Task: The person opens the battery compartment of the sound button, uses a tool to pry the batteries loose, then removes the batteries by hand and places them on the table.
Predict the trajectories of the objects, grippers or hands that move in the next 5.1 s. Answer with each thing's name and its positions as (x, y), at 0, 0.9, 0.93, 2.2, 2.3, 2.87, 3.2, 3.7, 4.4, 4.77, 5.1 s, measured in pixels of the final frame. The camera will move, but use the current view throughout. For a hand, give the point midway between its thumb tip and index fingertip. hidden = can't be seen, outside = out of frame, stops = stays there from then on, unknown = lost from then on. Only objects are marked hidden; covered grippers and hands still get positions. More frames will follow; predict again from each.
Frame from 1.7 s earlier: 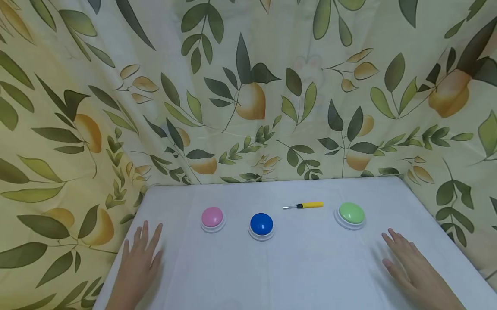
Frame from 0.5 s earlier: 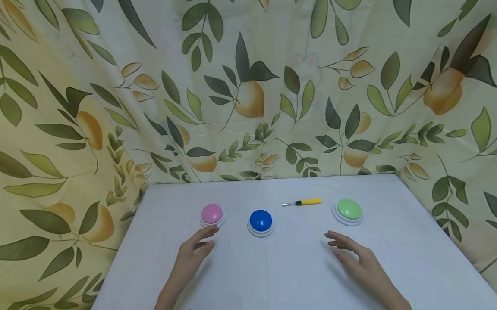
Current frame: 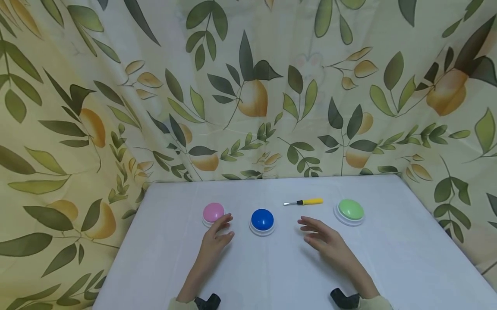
left hand: (242, 223) (259, 218) (259, 218) (261, 221) (262, 221) (263, 221) (263, 221) (263, 220) (263, 212) (265, 208) (266, 208)
right hand: (310, 227) (279, 214) (278, 214) (276, 222) (276, 221) (275, 221) (275, 221) (274, 221) (276, 213) (279, 211) (282, 207)

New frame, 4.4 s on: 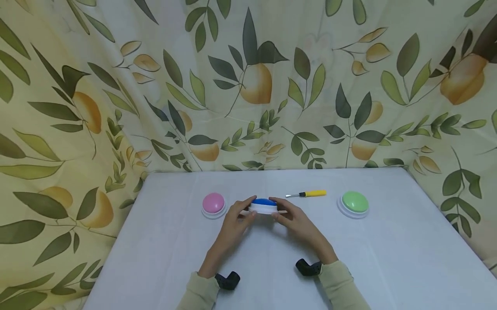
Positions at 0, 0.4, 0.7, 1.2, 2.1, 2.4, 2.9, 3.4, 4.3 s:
left hand: (265, 205) (267, 201) (268, 200) (270, 206) (276, 210) stops
right hand: (279, 206) (282, 203) (285, 200) (287, 200) (281, 201) (279, 200) (277, 200) (278, 202) (281, 204)

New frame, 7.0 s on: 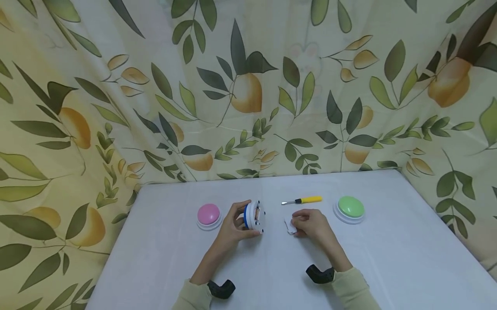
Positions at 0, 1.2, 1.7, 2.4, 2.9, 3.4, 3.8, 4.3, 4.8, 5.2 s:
blue sound button with white base: (254, 217) (248, 223) stops
yellow-handled screwdriver: (303, 201) (303, 201) (303, 201) (300, 201) (300, 208) (292, 209) (283, 211) stops
orange and black battery: (257, 213) (247, 213) (251, 217) (254, 220) (253, 221) (250, 219) stops
left hand: (264, 216) (249, 214) (252, 214) (254, 216) (254, 217) (251, 215) stops
right hand: (300, 220) (301, 229) (299, 215) (308, 201) (308, 209) (298, 210) (289, 214) (286, 217) stops

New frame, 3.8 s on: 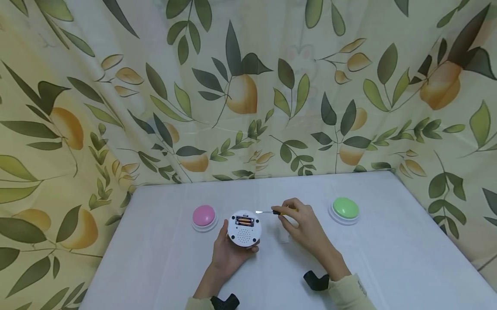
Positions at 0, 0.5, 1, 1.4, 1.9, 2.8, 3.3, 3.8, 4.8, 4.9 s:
blue sound button with white base: (245, 229) (246, 228) (248, 228) (245, 227) (243, 226) (241, 225) (242, 224) (247, 222) (252, 220) (252, 219)
yellow-handled screwdriver: (278, 212) (277, 214) (278, 214) (277, 215) (275, 216) (271, 217) (273, 217) (275, 215) (273, 225) (273, 226)
left hand: (246, 216) (247, 217) (248, 217) (245, 216) (242, 216) (241, 216) (241, 216) (247, 217) (259, 220) (259, 221)
right hand: (284, 215) (281, 218) (282, 218) (281, 219) (278, 220) (276, 218) (277, 216) (279, 214) (282, 227) (282, 228)

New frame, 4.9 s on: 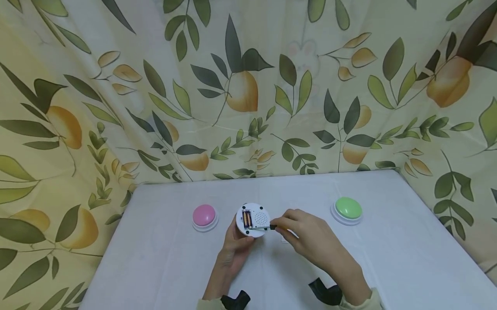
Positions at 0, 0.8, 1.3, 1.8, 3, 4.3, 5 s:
blue sound button with white base: (252, 220) (245, 217) (238, 215) (234, 214) (235, 215) stops
yellow-handled screwdriver: (274, 227) (267, 228) (259, 230) (254, 231) (251, 236) (279, 205) (286, 193)
orange and black battery: (245, 219) (238, 218) (231, 216) (227, 215) (228, 216) (231, 215) (231, 211)
left hand: (259, 221) (254, 218) (246, 216) (243, 216) (242, 216) (245, 217) (242, 214)
right hand: (284, 229) (279, 233) (269, 235) (262, 236) (258, 240) (284, 206) (292, 194)

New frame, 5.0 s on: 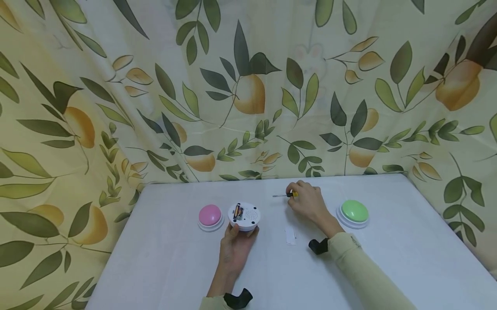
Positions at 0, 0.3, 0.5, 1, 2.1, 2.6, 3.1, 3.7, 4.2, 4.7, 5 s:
blue sound button with white base: (244, 216) (246, 218) (247, 219) (249, 222) (254, 226) (254, 226) (256, 227) (254, 224) (249, 221) stops
orange and black battery: (237, 212) (241, 211) (242, 212) (247, 214) (254, 217) (255, 216) (257, 215) (262, 212) (270, 209) (273, 222) (273, 228)
right hand: (298, 196) (299, 198) (300, 199) (301, 198) (275, 212) (269, 216) (270, 215) (275, 210) (283, 205) (285, 222) (287, 227)

